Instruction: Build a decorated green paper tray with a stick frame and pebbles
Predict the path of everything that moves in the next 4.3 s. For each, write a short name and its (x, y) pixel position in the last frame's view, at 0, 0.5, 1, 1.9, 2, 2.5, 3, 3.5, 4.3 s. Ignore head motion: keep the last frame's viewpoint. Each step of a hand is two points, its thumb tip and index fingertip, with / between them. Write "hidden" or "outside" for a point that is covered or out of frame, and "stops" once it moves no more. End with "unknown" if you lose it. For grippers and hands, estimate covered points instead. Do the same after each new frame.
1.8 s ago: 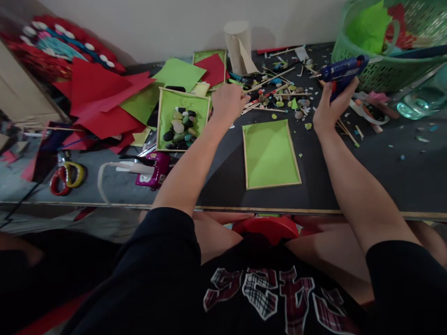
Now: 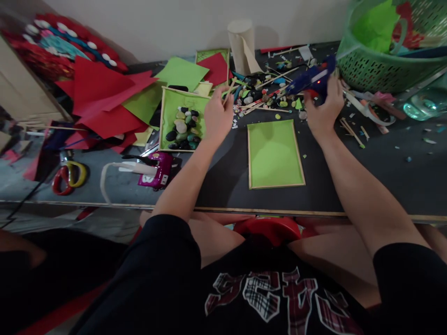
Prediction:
blue hot glue gun: (313, 79) (271, 102) (271, 104) (271, 104) (278, 99) (319, 94) (319, 94) (330, 86) (334, 98)
thin wooden stick: (229, 91) (270, 160) (272, 160) (271, 160) (271, 160) (271, 159) (270, 159) (271, 159) (272, 121)
left hand: (228, 97)/(228, 91) (273, 155)/(264, 157) (273, 156)/(266, 157) (273, 156)/(264, 157) (272, 156)/(265, 157) (271, 156)/(265, 157) (271, 155)/(265, 157) (270, 155)/(265, 156) (259, 128)/(264, 124)
right hand: (303, 92)/(318, 73) (274, 116)/(274, 99) (277, 115)/(274, 101) (276, 115)/(275, 102) (281, 112)/(282, 97) (321, 105)/(324, 88) (324, 107)/(323, 88) (330, 104)/(336, 84) (277, 124)/(273, 122)

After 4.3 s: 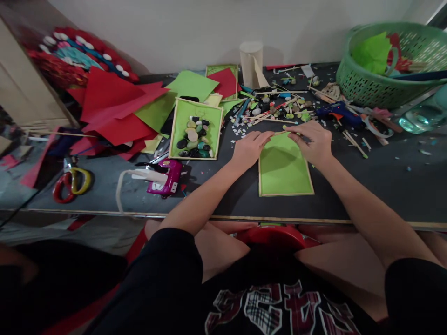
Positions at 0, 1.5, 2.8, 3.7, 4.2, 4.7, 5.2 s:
left hand: (268, 138)/(272, 134) (263, 146)/(263, 129) (264, 145)/(262, 139) stops
right hand: (287, 135)/(282, 133) (295, 131)/(292, 132) (301, 138)/(297, 136) stops

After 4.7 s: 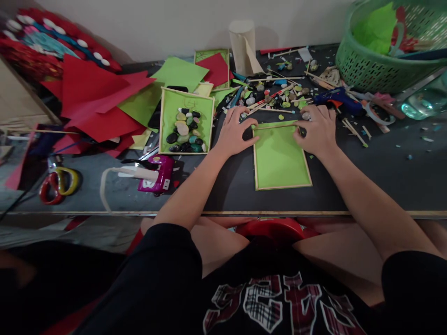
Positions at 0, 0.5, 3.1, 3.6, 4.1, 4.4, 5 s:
left hand: (259, 136)/(256, 128) (257, 135)/(256, 130) (254, 125)/(257, 124) (250, 123)/(258, 123) (251, 126)/(259, 125) (250, 126)/(256, 129) (233, 119)/(238, 115)

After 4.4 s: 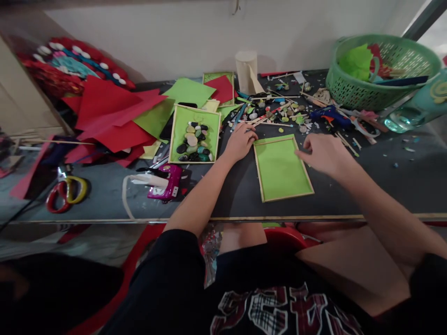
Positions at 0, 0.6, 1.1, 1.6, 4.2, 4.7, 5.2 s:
green tray decorated with pebbles: (195, 135) (195, 135) (195, 136) (193, 135) (208, 138) stops
red utility knife: hidden hidden hidden hidden (273, 136) (276, 126) (273, 132)
left hand: (253, 138)/(257, 141) (237, 131)/(241, 128) (231, 131)/(233, 128) (232, 130)/(236, 126) (266, 136)/(265, 138) unknown
right hand: (295, 158)/(302, 162) (298, 159)/(303, 164) (278, 132)/(282, 136) (287, 137)/(286, 140) (266, 146)/(267, 128) (277, 134)/(280, 129) (275, 138)/(277, 132)

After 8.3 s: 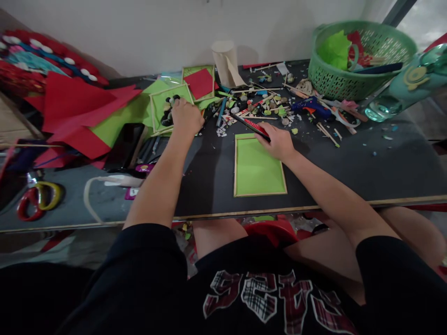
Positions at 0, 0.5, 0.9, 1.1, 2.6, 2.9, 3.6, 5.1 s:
empty green paper tray with stick frame: (259, 166) (259, 166) (263, 173) (261, 173) (263, 176) stops
green tray decorated with pebbles: (172, 110) (183, 112) stops
red utility knife: (254, 128) (266, 114) (282, 112) (281, 117) (281, 131) (277, 123) (252, 139) (258, 140)
left hand: (203, 113)/(195, 114) (237, 138)/(236, 131) (253, 147)/(257, 143) (252, 146)/(257, 146) (267, 159)/(270, 160) (274, 158)/(272, 156) (277, 156)/(265, 149) (275, 155)/(265, 149)
right hand: (256, 135)/(255, 125) (270, 122)/(266, 112) (278, 116)/(282, 111) (275, 124)/(281, 118) (278, 140)/(284, 139) (273, 130)/(273, 123) (253, 140)/(254, 138) (258, 140)/(257, 139)

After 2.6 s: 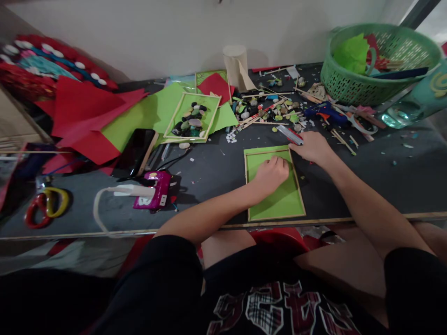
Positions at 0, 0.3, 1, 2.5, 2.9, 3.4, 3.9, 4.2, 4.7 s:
red utility knife: (292, 136) (289, 129) (263, 145) (269, 145) (271, 145) (274, 145) (279, 144) (281, 144) (286, 144)
left hand: (278, 166)/(281, 166) (286, 165)/(283, 162) (289, 163)/(276, 155) stops
right hand: (289, 146)/(295, 145) (284, 136)/(284, 128) (264, 146)/(264, 144) (269, 146)/(267, 144) (272, 146)/(270, 145) (275, 146)/(273, 145) (281, 145)/(279, 144) (283, 145)/(280, 143) (289, 145)/(286, 143)

